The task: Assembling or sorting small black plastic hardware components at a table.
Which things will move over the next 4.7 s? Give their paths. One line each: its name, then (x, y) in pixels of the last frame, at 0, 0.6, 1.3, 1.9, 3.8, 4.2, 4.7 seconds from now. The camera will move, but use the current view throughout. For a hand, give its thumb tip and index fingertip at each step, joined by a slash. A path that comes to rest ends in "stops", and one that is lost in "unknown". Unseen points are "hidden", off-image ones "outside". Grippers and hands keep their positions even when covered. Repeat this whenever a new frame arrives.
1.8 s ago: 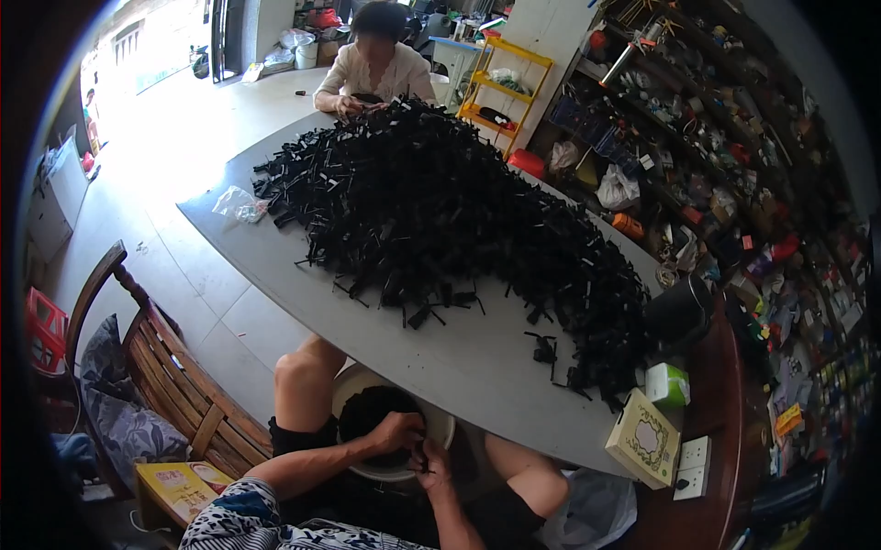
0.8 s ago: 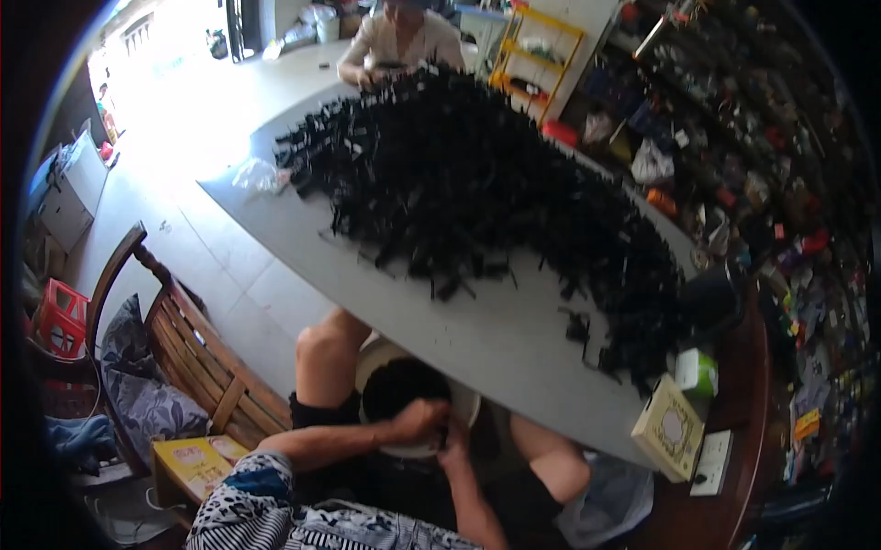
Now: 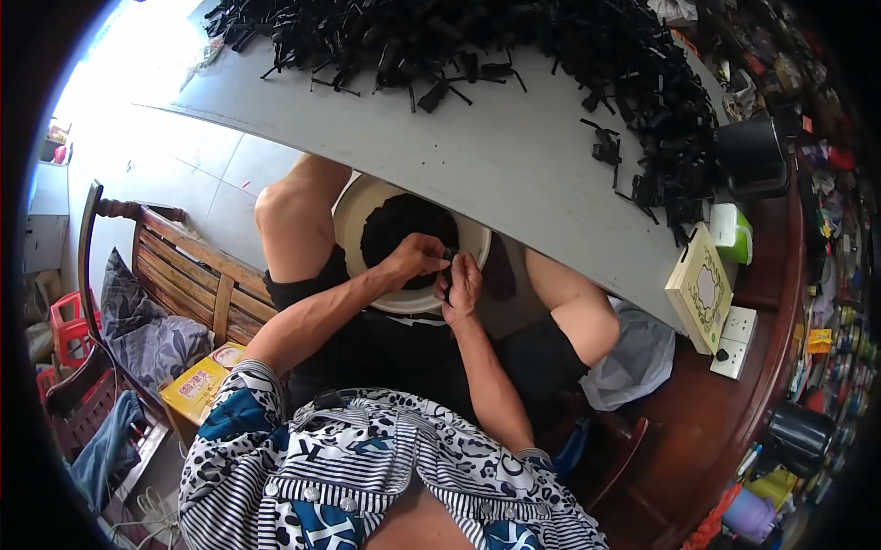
left hand: (446, 264)/(441, 262) (437, 250)/(434, 255) (446, 286)/(463, 266) (434, 249)/(439, 234) (436, 257)/(435, 263) (431, 251)/(429, 254) (432, 253)/(432, 239)
right hand: (458, 254)/(451, 257) (438, 264)/(446, 259) (491, 246)/(455, 237) (467, 254)/(467, 248) (438, 260)/(442, 255) (435, 272)/(446, 267) (608, 173)/(639, 151)

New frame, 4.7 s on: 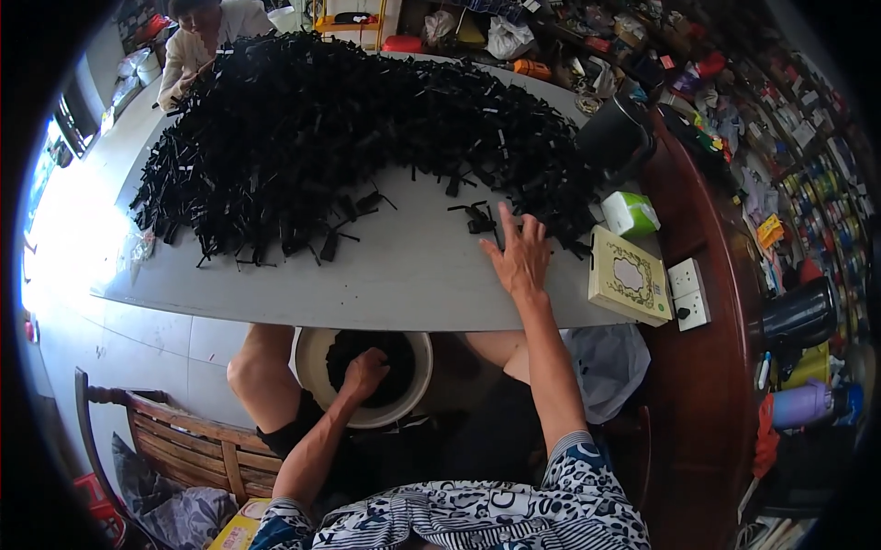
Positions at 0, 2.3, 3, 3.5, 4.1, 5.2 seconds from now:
bunch of black plastic parts with stems: (480, 220) (402, 369) (411, 365) (400, 364) stops
left hand: (387, 369)/(383, 358) (393, 368)/(399, 371) (382, 349)/(378, 343) (376, 358)/(377, 346) (389, 370)/(390, 362) (394, 374)/(393, 364)
right hand: (489, 241)/(504, 209) (385, 351)/(380, 349) (415, 348)/(404, 351) (401, 359)/(400, 351) (394, 364)/(402, 363) (406, 363)/(402, 360)

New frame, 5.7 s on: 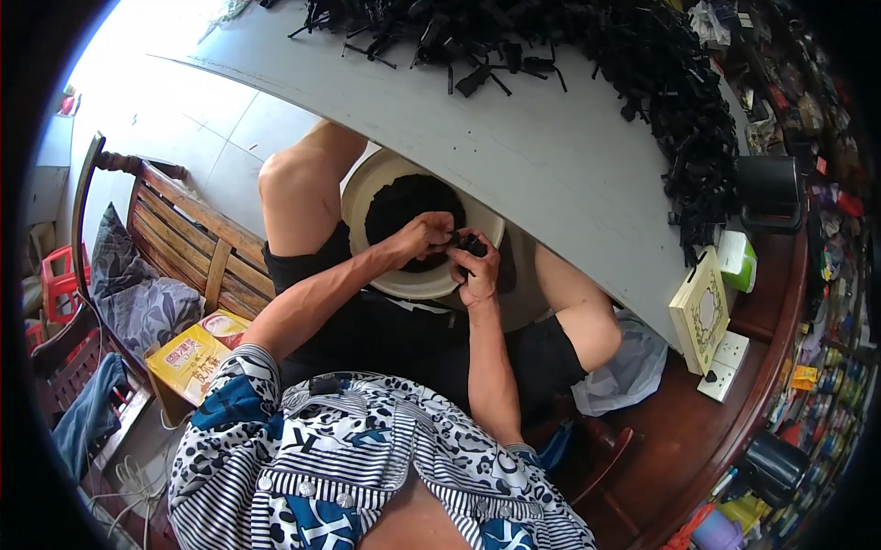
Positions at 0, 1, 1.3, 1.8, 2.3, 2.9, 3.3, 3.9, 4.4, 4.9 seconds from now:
bunch of black plastic parts with stems: (469, 246) (458, 249) (475, 256) (474, 255) (472, 252) (457, 251) (457, 249) (475, 260) (487, 239) (465, 241)
left hand: (452, 236)/(445, 238) (457, 243)/(452, 235) (445, 219)/(442, 218) (445, 230)/(453, 223) (453, 242)/(458, 238) (445, 238)/(448, 233) (447, 234)/(448, 229) (451, 255)/(458, 243) (459, 238)/(461, 236) (455, 235)/(451, 239)
right hand: (455, 250)/(462, 236) (441, 247)/(450, 237) (477, 233)/(473, 226) (474, 239)/(473, 243) (452, 252)/(461, 254) (440, 249)/(450, 251) (441, 248)/(451, 250) (467, 250)/(466, 248) (469, 241)/(474, 229) (453, 240)/(461, 240)

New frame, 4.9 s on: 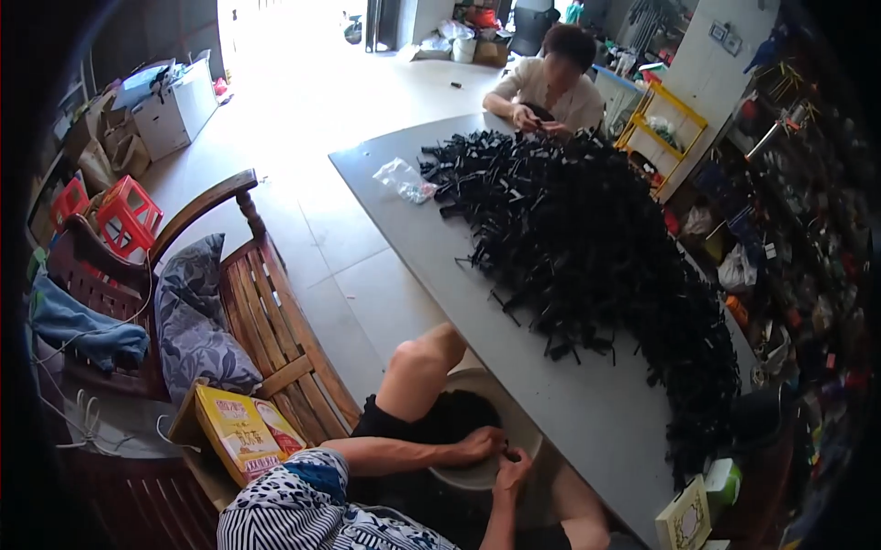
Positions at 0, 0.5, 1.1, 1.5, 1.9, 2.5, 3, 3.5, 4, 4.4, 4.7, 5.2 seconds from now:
bunch of black plastic parts with stems: (508, 454) (504, 456) (508, 465) (503, 469) (514, 466) (504, 467) (502, 468) (504, 467) (502, 457) (496, 460) (494, 459) (499, 470)
left hand: (504, 447)/(498, 449) (500, 450)/(495, 451) (504, 454)/(510, 444) (499, 469)/(509, 465) (508, 436)/(509, 435) (502, 455)/(508, 450) (506, 457)/(512, 445) (509, 463)/(514, 452) (499, 451)/(495, 455) (498, 454)/(493, 455) (497, 449)/(493, 449) (500, 470)/(509, 461)
right hand: (499, 450)/(505, 453) (495, 452)/(503, 453) (505, 457)/(511, 447) (489, 468)/(493, 453) (520, 455)/(515, 451) (506, 457)/(508, 453) (515, 453)/(511, 448) (515, 455)/(512, 447) (498, 456)/(504, 450) (488, 458)/(496, 456) (485, 460)/(494, 455) (521, 453)/(498, 448)

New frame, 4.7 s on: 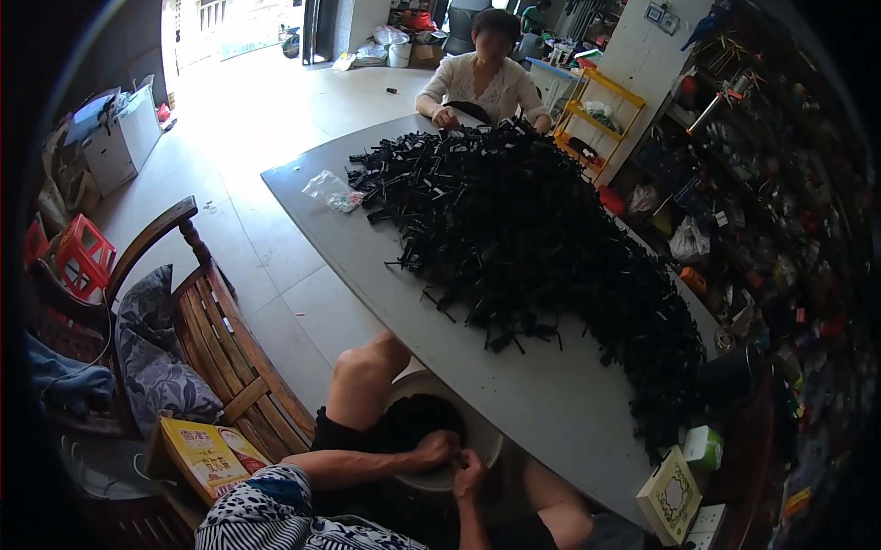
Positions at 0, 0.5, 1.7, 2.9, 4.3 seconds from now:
left hand: (459, 448)/(455, 449) (466, 469)/(474, 459) (467, 449)/(469, 442) (467, 456)/(466, 450) (471, 451)/(471, 443)
right hand: (450, 461)/(458, 454) (485, 450)/(462, 447) (470, 454)/(474, 437) (481, 458)/(481, 455) (480, 449)/(475, 445)

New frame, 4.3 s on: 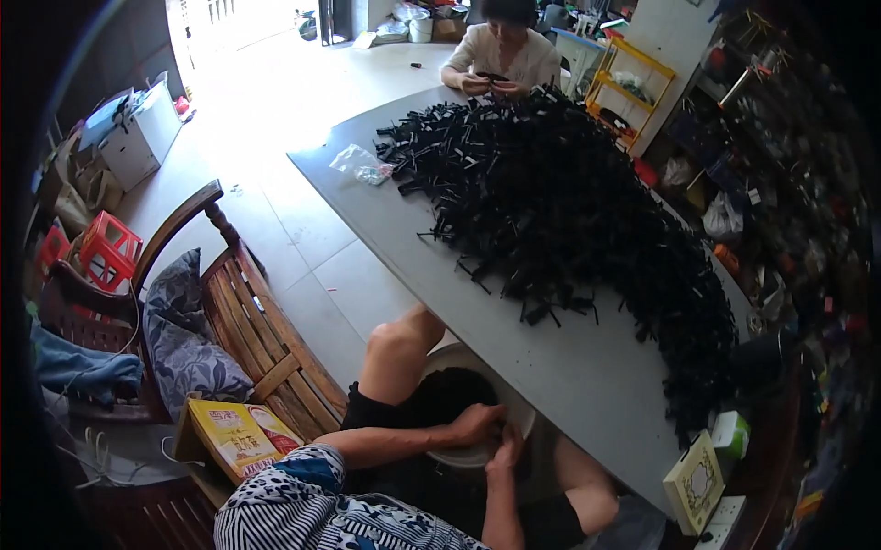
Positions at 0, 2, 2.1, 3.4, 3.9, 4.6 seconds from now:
handful of black plastic parts: hidden hidden hidden (681, 370) (689, 395) (690, 386)
left hand: (501, 428)/(502, 419) (486, 421)/(480, 421) (486, 421)/(479, 421) (489, 431)/(497, 428) (490, 435)/(497, 432) (486, 440)/(491, 436)
right hand: (510, 426)/(505, 421) (484, 430)/(492, 435) (483, 430)/(492, 435) (675, 371)/(704, 361) (707, 391)/(703, 383) (705, 384)/(707, 367)

